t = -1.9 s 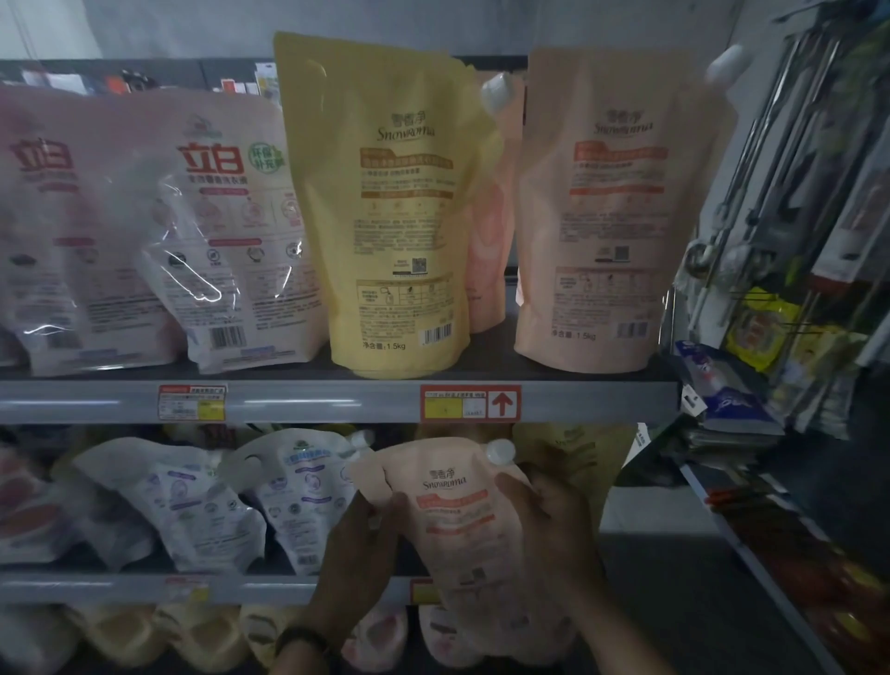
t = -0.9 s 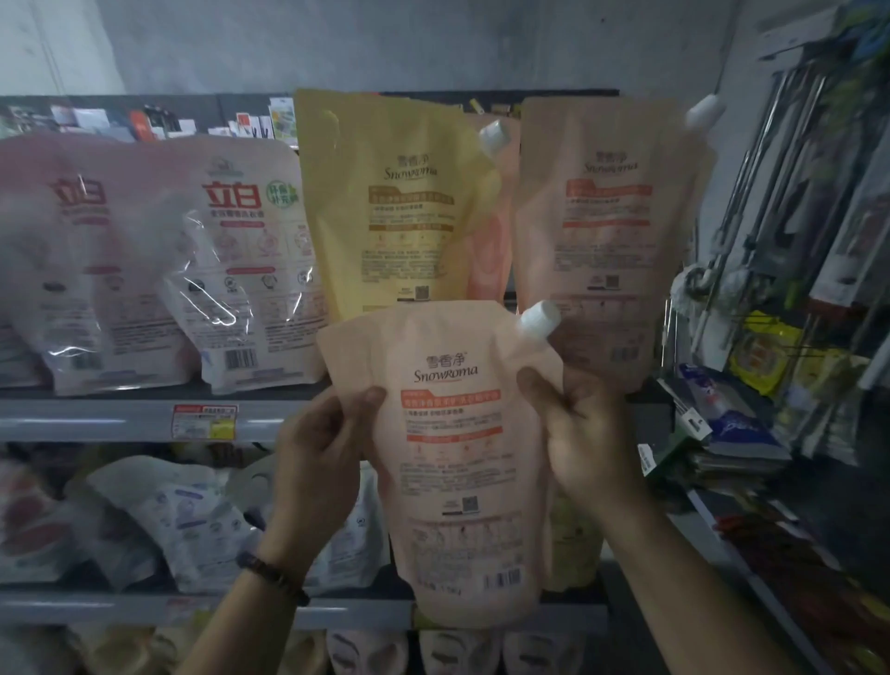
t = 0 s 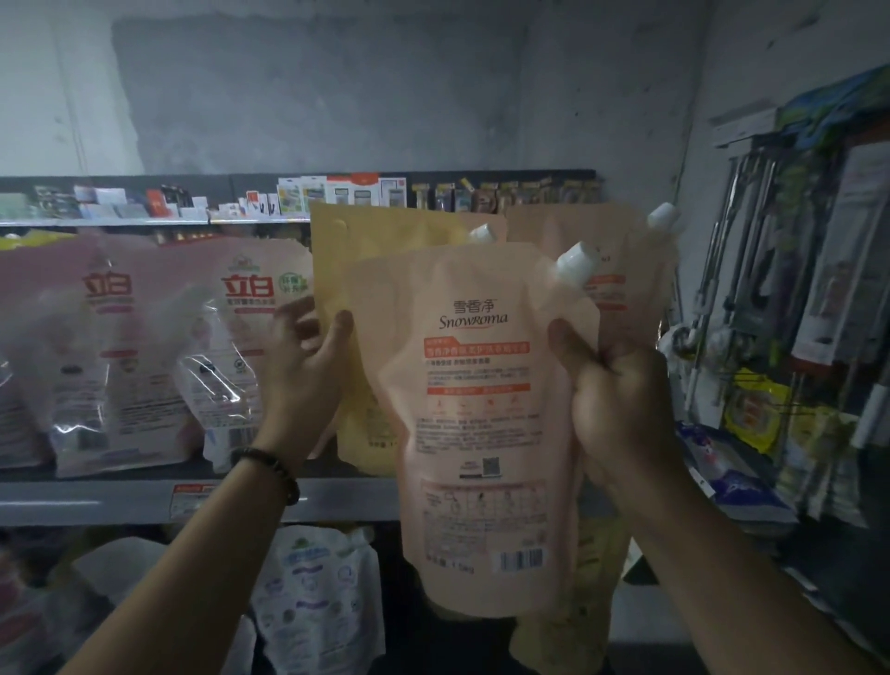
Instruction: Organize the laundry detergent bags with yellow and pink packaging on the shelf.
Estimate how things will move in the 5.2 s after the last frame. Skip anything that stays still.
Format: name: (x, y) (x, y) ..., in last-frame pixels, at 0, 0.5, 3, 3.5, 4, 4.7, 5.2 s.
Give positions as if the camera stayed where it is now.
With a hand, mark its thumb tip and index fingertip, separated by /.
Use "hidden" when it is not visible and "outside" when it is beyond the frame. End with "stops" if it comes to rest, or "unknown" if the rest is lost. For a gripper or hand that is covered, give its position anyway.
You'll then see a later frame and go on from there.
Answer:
pink detergent pouch: (480, 425) (485, 401) (415, 332) stops
yellow detergent pouch: (348, 327) (354, 331) hidden hidden (386, 594) (425, 604) (437, 596)
left hand: (345, 311)/(330, 302) (345, 308)/(350, 332) unknown
right hand: (556, 320)/(542, 339) (565, 302)/(548, 318) (487, 298)/(507, 278) (424, 459)/(411, 456) (470, 535)/(457, 554) (499, 557)/(484, 565) (504, 565)/(490, 567)

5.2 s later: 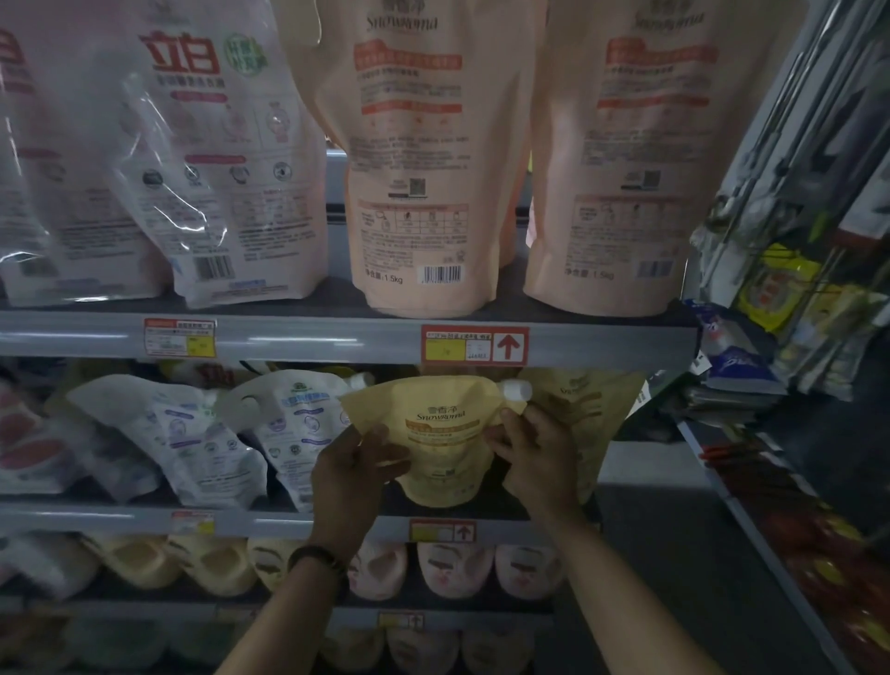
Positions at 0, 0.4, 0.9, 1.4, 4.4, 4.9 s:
left hand: (377, 439)/(383, 436) (385, 442)/(391, 436) (386, 426)/(394, 422) (425, 466)/(416, 451) unknown
right hand: (507, 414)/(493, 415) (503, 423)/(489, 419) (484, 424)/(479, 425) (498, 445)/(500, 422) unknown

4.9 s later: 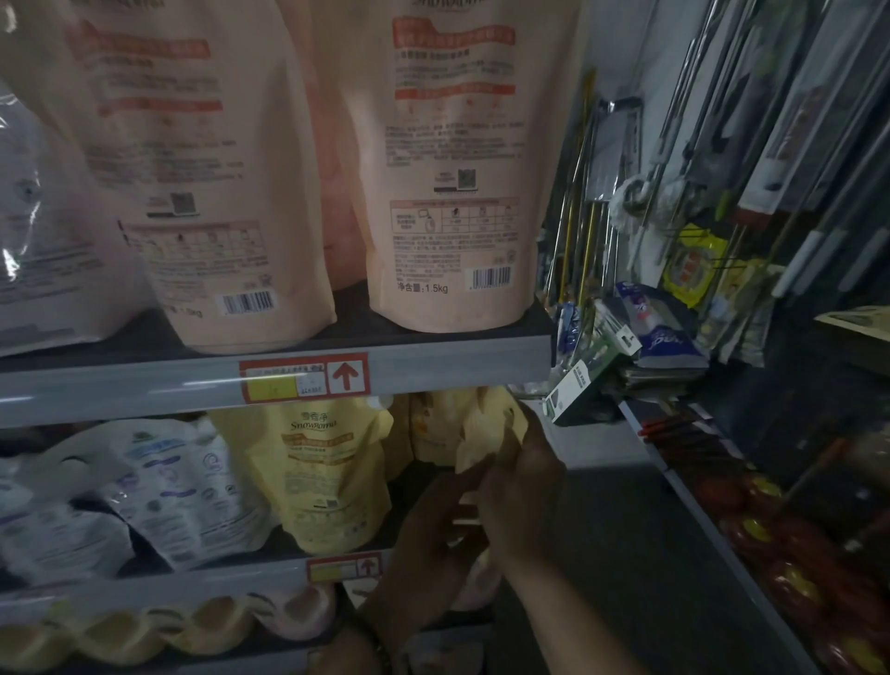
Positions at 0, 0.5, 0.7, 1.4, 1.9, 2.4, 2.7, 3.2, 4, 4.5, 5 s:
yellow detergent pouch: hidden hidden (514, 475) (509, 495) (474, 470) (453, 453) (454, 452) (459, 452) (466, 457) stops

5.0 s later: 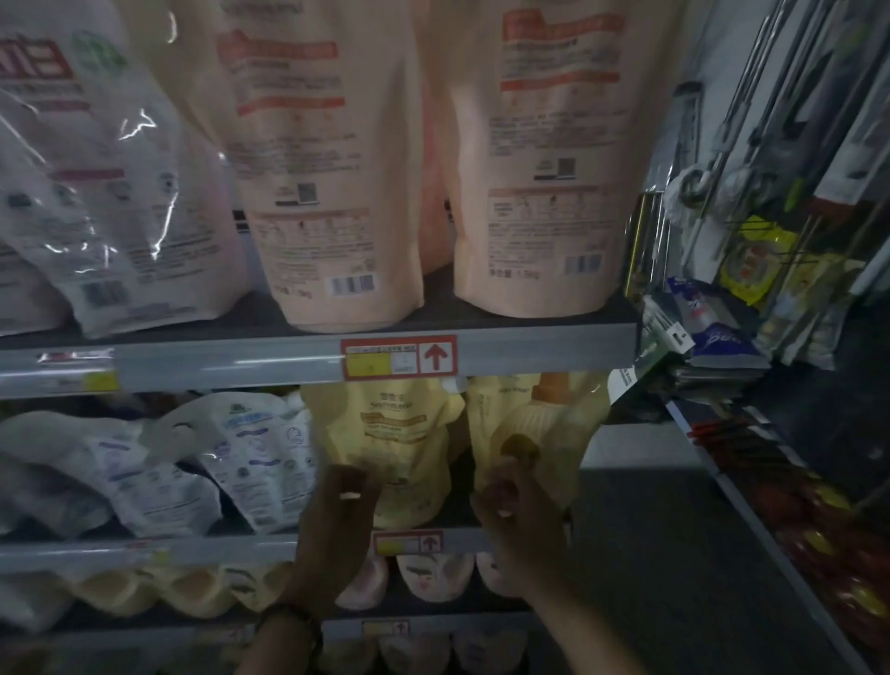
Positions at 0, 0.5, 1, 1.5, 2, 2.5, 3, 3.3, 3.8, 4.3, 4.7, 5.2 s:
yellow detergent pouch: (392, 445) (379, 448) (380, 449) (389, 452) (380, 460) (383, 466) (397, 459) (407, 466) (408, 468) (399, 461) (399, 449) (405, 449)
left hand: (376, 476)/(369, 479) (346, 467)/(331, 424) (323, 432)/(336, 430) (329, 437)/(333, 458) (339, 445)/(341, 470) (360, 478)/(367, 483) (391, 486)/(401, 497) (409, 504)/(425, 495) (342, 431)/(353, 406) (334, 430)/(343, 448) (327, 428)/(335, 445) (338, 440)/(345, 460)
right hand: (473, 494)/(484, 484) (372, 486)/(404, 445) (359, 486)/(391, 433) (364, 483)/(396, 429) (344, 478)/(380, 424) (308, 467)/(383, 405) (356, 431)/(385, 428) (416, 423)/(405, 451) (421, 419)/(404, 449) (418, 406)/(400, 422) (437, 396)/(426, 409) (430, 393)/(438, 416)

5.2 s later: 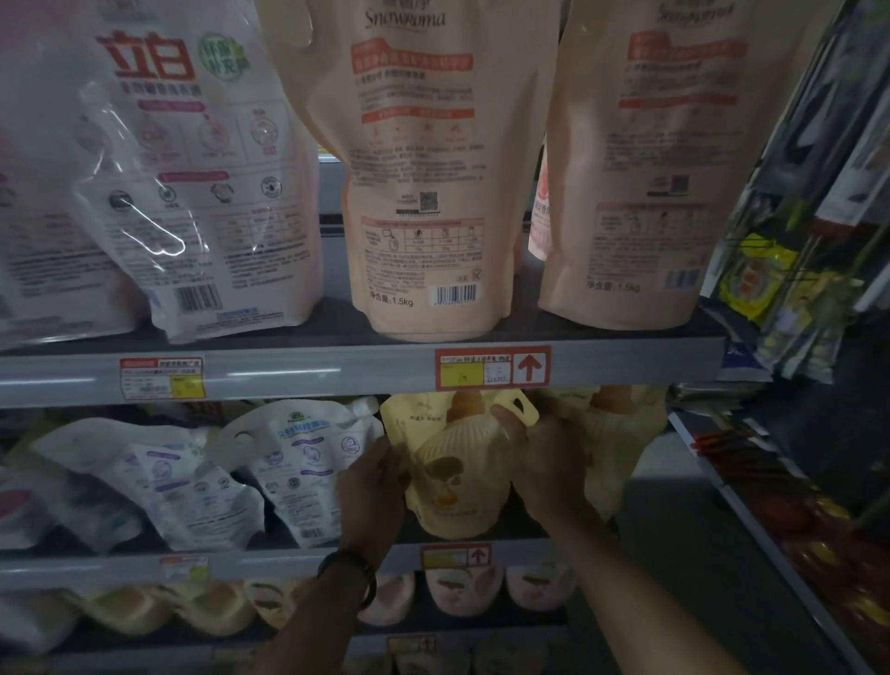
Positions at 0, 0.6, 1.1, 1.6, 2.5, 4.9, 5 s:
yellow detergent pouch: (456, 459) (465, 450) (594, 387) stops
left hand: (396, 450)/(405, 470) (406, 444)/(414, 462) (416, 448)/(405, 446) (462, 455)/(458, 452) (611, 319)/(625, 321) unknown
right hand: (499, 403)/(502, 426) (523, 417)/(525, 416) (538, 427)/(536, 426) (532, 428)/(531, 424) (695, 335)/(701, 325) unknown

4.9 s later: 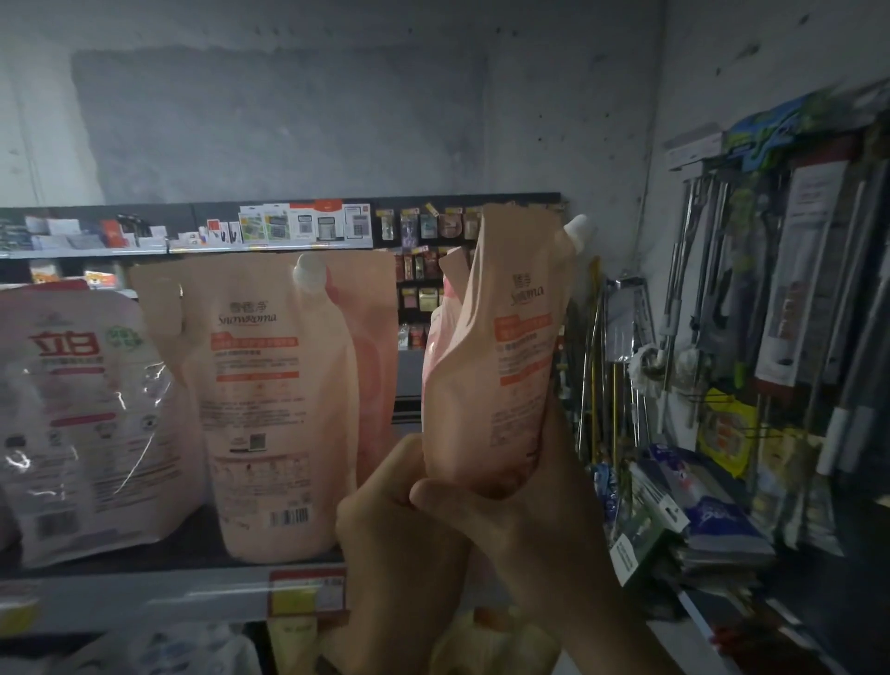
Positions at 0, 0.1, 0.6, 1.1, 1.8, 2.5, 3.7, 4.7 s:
pink detergent pouch: hidden hidden hidden (490, 382) (484, 400) (484, 395) (463, 389) (463, 390)

